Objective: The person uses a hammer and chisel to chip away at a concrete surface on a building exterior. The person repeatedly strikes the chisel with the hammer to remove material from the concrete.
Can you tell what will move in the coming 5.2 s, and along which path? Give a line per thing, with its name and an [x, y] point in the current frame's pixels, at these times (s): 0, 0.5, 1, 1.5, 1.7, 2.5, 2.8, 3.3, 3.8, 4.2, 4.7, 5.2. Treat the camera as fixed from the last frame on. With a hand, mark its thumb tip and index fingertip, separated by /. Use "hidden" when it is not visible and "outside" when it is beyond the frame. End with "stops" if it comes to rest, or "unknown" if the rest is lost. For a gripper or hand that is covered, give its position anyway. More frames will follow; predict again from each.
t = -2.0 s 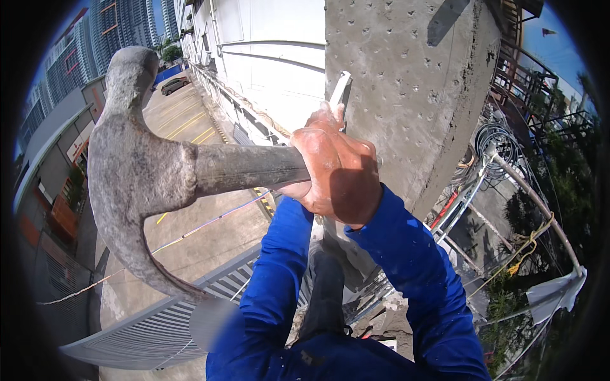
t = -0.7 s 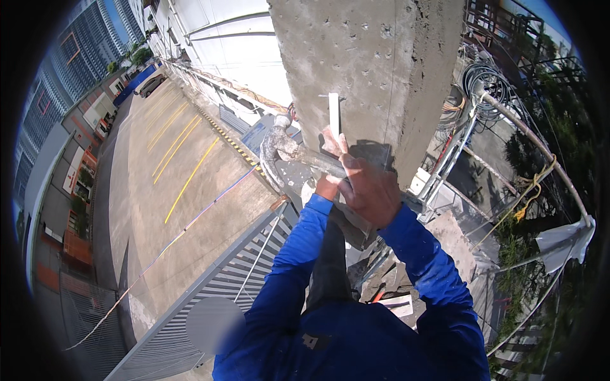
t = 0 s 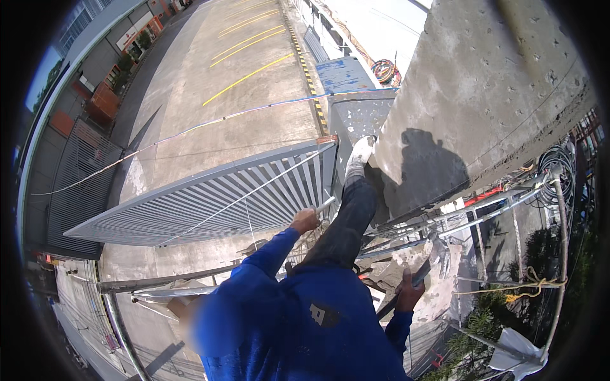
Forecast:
claw hammer: [419, 276] [469, 224] [461, 139] hidden outside [434, 19] [224, 46] [344, 13] [409, 44] [429, 61] [455, 91] [437, 104]
flat white metal chisel: [322, 207] [379, 148] [440, 28] [440, 25] [437, 22] [442, 16] [437, 24] [430, 38] [423, 50] [430, 48] [442, 66] [438, 74]
left hand: [318, 216]/[314, 212] [370, 163]/[367, 158] [439, 50]/[432, 46] [441, 39]/[432, 42] [440, 44]/[434, 42] [431, 45]/[424, 43] [411, 77]/[407, 68] [407, 67]/[408, 51] [404, 77]/[402, 71] [415, 84]/[414, 75] [419, 90]/[417, 77] [427, 100]/[419, 94]
right hand: [408, 268]/[407, 278] [441, 232]/[440, 232] [453, 175]/[474, 159] unknown

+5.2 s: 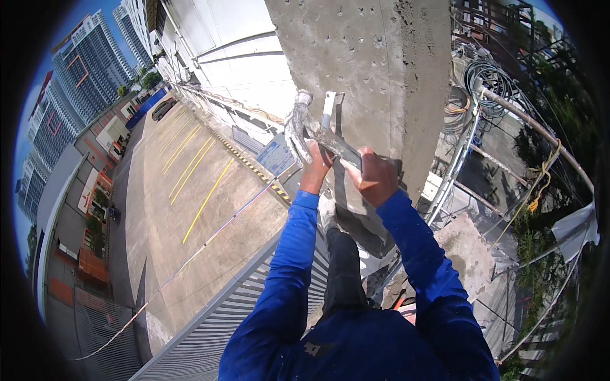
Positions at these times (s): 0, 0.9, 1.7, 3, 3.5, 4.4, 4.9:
claw hammer: [329, 141] [322, 194] [384, 189] [299, 243] [330, 188] [398, 253] [424, 290]
flat white metal chisel: [327, 113] [348, 149] [375, 149] [340, 151] [318, 151] [342, 245] [313, 319]
left hand: [332, 139]/[325, 139] [354, 170]/[346, 169] [367, 182]/[361, 176] [346, 167]/[340, 171] [334, 184]/[327, 183] [350, 259]/[345, 257] [318, 327]/[313, 327]
right hand: [337, 174]/[352, 162] [346, 223]/[364, 205] [387, 213]/[401, 206] [330, 239]/[346, 217] [344, 209]/[356, 200] [381, 265]/[389, 269] [420, 302]/[429, 302]

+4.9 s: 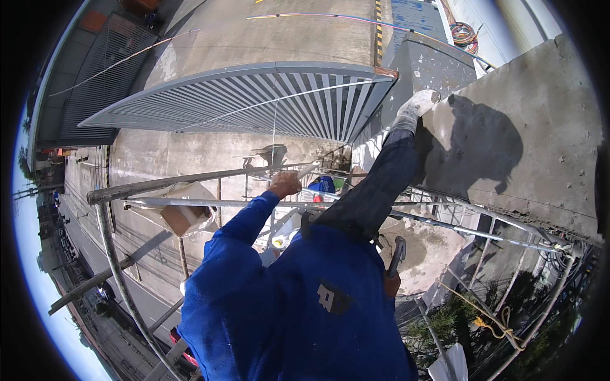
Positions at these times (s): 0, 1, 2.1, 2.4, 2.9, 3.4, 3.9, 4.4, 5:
claw hammer: [396, 262] [384, 254] [368, 232] [394, 221] [491, 218] [531, 163] outside [550, 62] [569, 120]
flat white metal chisel: [305, 172] [236, 188] [236, 185] [304, 103] [533, 84] [561, 59] [567, 62] [564, 65] [570, 89]
left hand: [301, 183]/[297, 178] [233, 204]/[223, 200] [231, 194]/[223, 195] [297, 120]/[289, 111] [517, 91]/[512, 86] [550, 68]/[541, 61] [554, 67]/[542, 57] [552, 79]/[548, 72] [543, 84]/[540, 73]
right hand: [383, 266]/[386, 273] [376, 251]/[373, 256] [358, 229]/[356, 234] [378, 222]/[378, 228] [458, 220]/[464, 223] [508, 177]/[524, 183] unknown

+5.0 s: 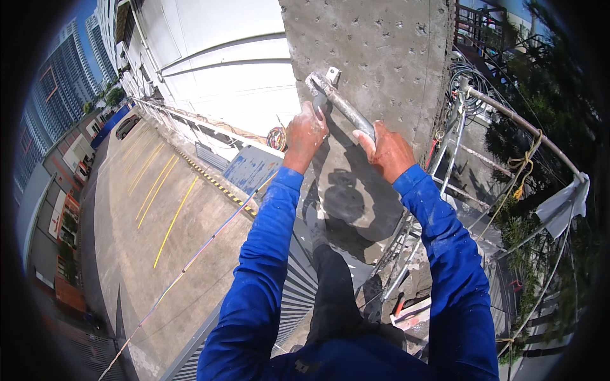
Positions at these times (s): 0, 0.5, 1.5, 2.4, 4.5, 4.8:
claw hammer: [345, 107] [368, 101] [279, 271] [336, 153] [251, 161] [324, 144]
flat white metal chisel: [327, 86] [331, 101] [312, 121] [300, 112] [295, 131] [312, 121]
left hand: [320, 114]/[312, 112] [334, 115]/[323, 115] [320, 136]/[308, 137] [306, 130]/[296, 131] [295, 149]/[286, 143] [308, 150]/[298, 148]
right hand: [357, 135]/[375, 133] [370, 145]/[389, 136] [324, 213]/[337, 194] [348, 175]/[360, 171] [280, 189]/[298, 167] [333, 166]/[348, 165]

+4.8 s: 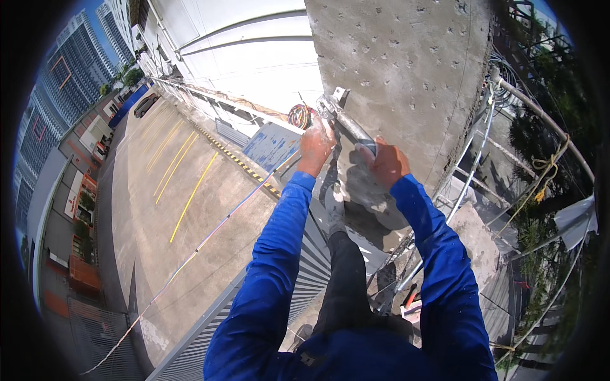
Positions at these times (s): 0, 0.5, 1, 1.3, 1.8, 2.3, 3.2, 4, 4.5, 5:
claw hammer: [348, 124] [362, 124] [367, 136] [360, 136] [390, 156] [395, 168] [424, 210] [432, 189] [434, 173] [408, 172]
flat white metal chisel: [335, 99] [340, 98] [350, 101] [358, 108] [370, 110] [385, 126] [414, 148] [396, 165] [393, 158] [382, 149]
left hand: [330, 129]/[321, 127] [338, 127]/[327, 122] [348, 127]/[338, 126] [355, 140]/[345, 131] [362, 147]/[351, 145] [377, 154]/[366, 150] [402, 171]/[393, 166] [396, 181]/[385, 176] [391, 172]/[380, 173] [382, 168]/[372, 164]
right hand: [357, 149]/[373, 148] [364, 151]/[380, 144] [373, 168]/[392, 155] [368, 187]/[389, 172] [390, 187]/[406, 181] [401, 195]/[417, 189] [424, 227]/[442, 215] [427, 222]/[439, 218] [426, 202]/[435, 201] [411, 201]/[426, 197]

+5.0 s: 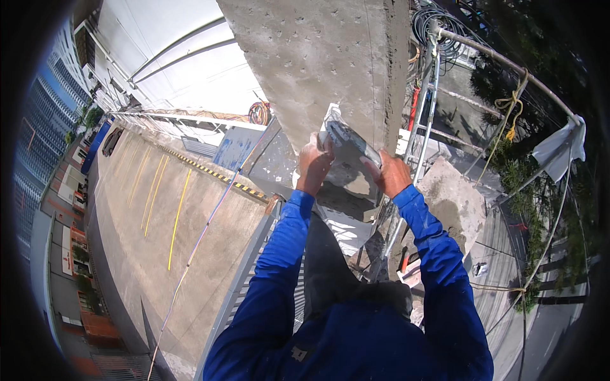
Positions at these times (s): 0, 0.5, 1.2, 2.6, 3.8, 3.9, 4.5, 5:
claw hammer: [353, 139] [342, 132] [306, 138] [348, 245] [470, 258] [461, 250] [444, 248] [463, 255]
flat white metal chisel: [326, 124] [314, 113] [300, 111] [316, 225] [349, 325] [345, 329] [346, 334] [348, 334]
left hand: [329, 142]/[320, 141] [323, 137]/[312, 137] [301, 133]/[293, 131] [314, 242]/[306, 243] [349, 334]/[344, 337] [348, 339]/[343, 340] [351, 344]/[347, 347] [352, 344]/[347, 348]
right hand: [362, 166]/[378, 159] [348, 159]/[364, 151] [318, 159]/[333, 147] [357, 257]/[364, 251] [472, 279]/[482, 275] [469, 267]/[478, 261] [452, 262]/[464, 250] [472, 269]/[478, 262]

